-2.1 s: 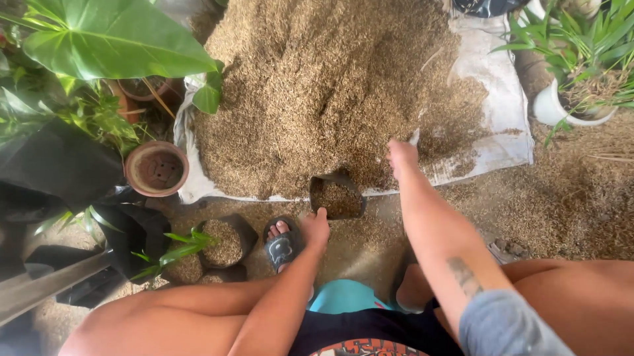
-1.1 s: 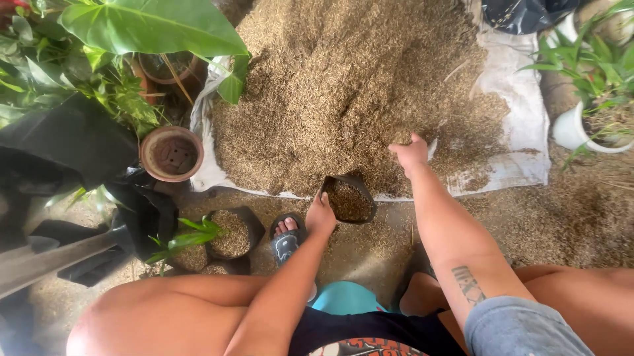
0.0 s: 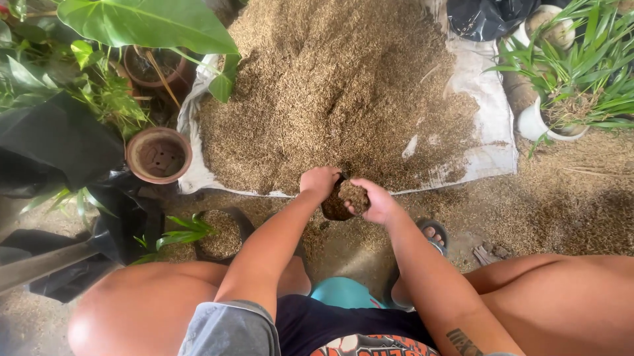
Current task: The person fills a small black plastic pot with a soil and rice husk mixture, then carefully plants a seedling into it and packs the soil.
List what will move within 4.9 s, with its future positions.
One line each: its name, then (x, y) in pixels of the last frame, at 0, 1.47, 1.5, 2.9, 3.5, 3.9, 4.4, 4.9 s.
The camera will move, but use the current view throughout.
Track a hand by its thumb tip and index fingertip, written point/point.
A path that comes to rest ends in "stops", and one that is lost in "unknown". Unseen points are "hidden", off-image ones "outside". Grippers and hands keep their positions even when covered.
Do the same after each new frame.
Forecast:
left hand: (337, 177)/(342, 176) (320, 206)/(314, 195) (319, 208)/(312, 197) (321, 205)/(310, 208) (334, 222)/(341, 230) (333, 217)/(341, 225) (329, 211)/(316, 216) (314, 191)/(311, 200)
right hand: (351, 181)/(346, 187) (328, 191)/(339, 189) (329, 192)/(338, 189) (324, 209)/(329, 193) (330, 218)/(325, 208) (342, 210)/(330, 210) (347, 188)/(349, 188) (362, 206)/(371, 210)

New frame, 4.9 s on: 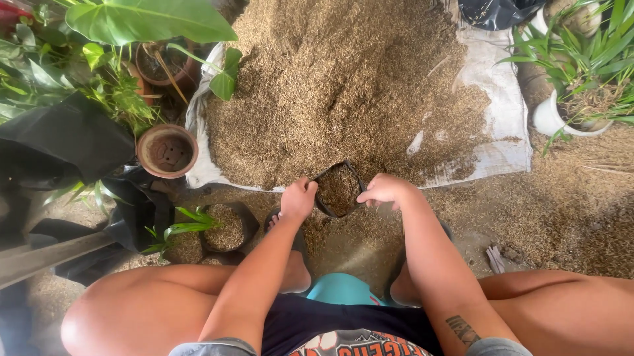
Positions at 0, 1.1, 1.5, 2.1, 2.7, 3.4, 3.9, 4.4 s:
small black plastic pot: (339, 190) (341, 197) (339, 194) (339, 194) (339, 194) (336, 197) (329, 199) (330, 194)
left hand: (314, 186)/(312, 195) (319, 205)/(305, 209) (352, 284)/(347, 274) (344, 224)/(344, 224) (342, 215)/(351, 220) (342, 221)/(345, 228) (339, 220)/(344, 227) (338, 218)/(343, 225)
right hand: (359, 201)/(368, 206) (369, 197)/(371, 201) (392, 147)/(396, 149) (348, 124)/(375, 132) (404, 129)/(401, 134) (355, 161)/(355, 157) (334, 213)/(334, 184) (328, 202)/(335, 186)

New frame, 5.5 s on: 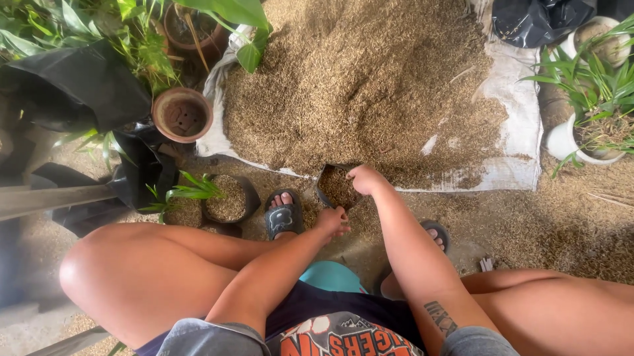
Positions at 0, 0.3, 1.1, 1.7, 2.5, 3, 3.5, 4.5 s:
small black plastic pot: (338, 186) (339, 187) (341, 181) (340, 180) (345, 172) (345, 177) (355, 181) (352, 183)
left hand: (341, 211)/(345, 220) (326, 187)/(317, 193) (328, 161)/(334, 161) (319, 175)/(323, 173) (330, 161)/(340, 157) (326, 171)/(326, 163) (346, 176)/(339, 156) (343, 167)/(351, 164)
right hand: (358, 185)/(348, 178) (352, 184)/(337, 174) (326, 189)/(325, 171) (354, 170)/(359, 174) (326, 177)/(331, 173) (367, 190)/(376, 197) (370, 170)/(371, 180) (343, 186)/(342, 176)

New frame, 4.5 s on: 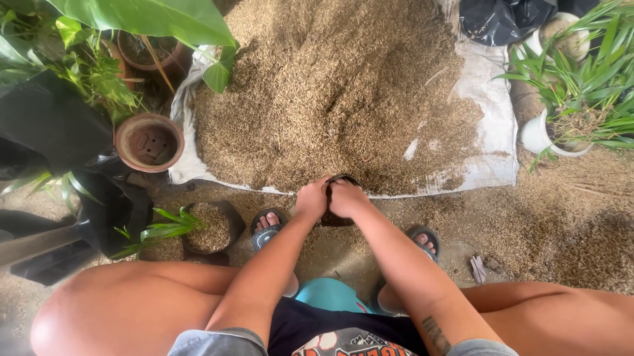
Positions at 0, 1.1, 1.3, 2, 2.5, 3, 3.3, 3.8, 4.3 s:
small black plastic pot: (340, 200) (353, 197) (355, 193) (358, 197) (361, 207) (360, 203) (357, 207) (355, 209) (336, 227)
left hand: (328, 183)/(336, 179) (343, 184)/(344, 172) (346, 177)/(349, 171) (346, 191)/(342, 177) (351, 198)/(344, 179) (352, 184)/(356, 183) (350, 190)/(355, 181) (328, 217)/(319, 226) (319, 224)/(307, 230)
right hand: (331, 203)/(329, 192) (359, 207)/(351, 192) (351, 213)/(347, 183) (370, 196)/(379, 195) (367, 196)/(373, 202) (346, 219)/(350, 190) (351, 202)/(350, 186) (374, 205)/(382, 203) (353, 230)/(369, 226)

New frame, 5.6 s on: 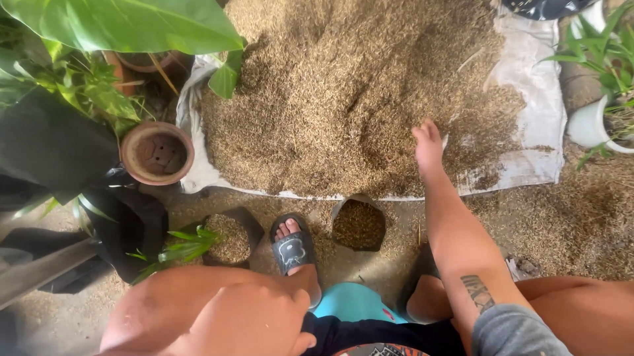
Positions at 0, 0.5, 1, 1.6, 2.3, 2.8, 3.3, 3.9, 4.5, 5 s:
small black plastic pot: (358, 223) (358, 223) (358, 223) (351, 219) (348, 221) (348, 217) (348, 214) (351, 220) (352, 226) (355, 228)
left hand: (309, 342)/(289, 302) (308, 322)/(299, 318) (317, 318)/(297, 292) (342, 235)/(326, 241) (341, 240)/(331, 229) (349, 242)/(354, 251) (349, 240)/(358, 249) (352, 243)/(358, 256) (350, 240)/(345, 246) (331, 229)/(323, 239)
right hand: (415, 129)/(428, 117) (377, 138)/(398, 127) (412, 157)/(409, 147) (365, 226)/(368, 208) (336, 223)/(344, 216) (352, 243)/(354, 217) (359, 249)/(354, 227) (371, 235)/(373, 216) (360, 230)/(345, 218) (370, 220)/(380, 220)

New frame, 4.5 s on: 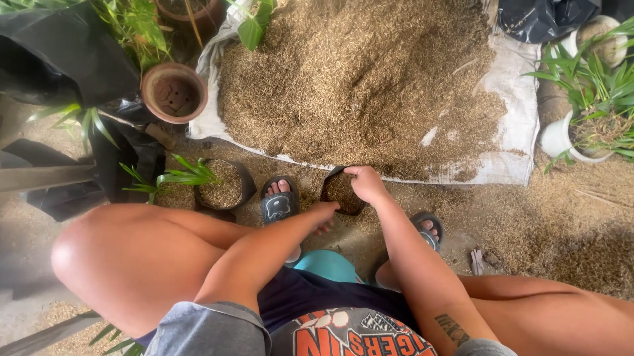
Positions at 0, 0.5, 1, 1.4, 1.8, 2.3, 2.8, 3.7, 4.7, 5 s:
small black plastic pot: (344, 190) (346, 192) (355, 179) (352, 186) (351, 186) (349, 185) (347, 187) (351, 188) (348, 184) (347, 183)
left hand: (339, 207)/(333, 215) (325, 186)/(316, 198) (334, 181)/(327, 189) (333, 186)/(323, 191) (328, 187)/(319, 193) (326, 185)/(318, 188) (326, 184)/(317, 191) (335, 197)/(333, 196) (333, 200)/(346, 187) (333, 202)/(331, 205)
right hand: (353, 181)/(340, 172) (362, 183)/(370, 188) (375, 181)/(382, 182) (372, 183)/(376, 194) (371, 188)/(379, 200) (344, 197)/(354, 175) (362, 198)/(357, 195) (366, 196)/(358, 193) (365, 194)/(355, 198) (352, 199)/(343, 194)

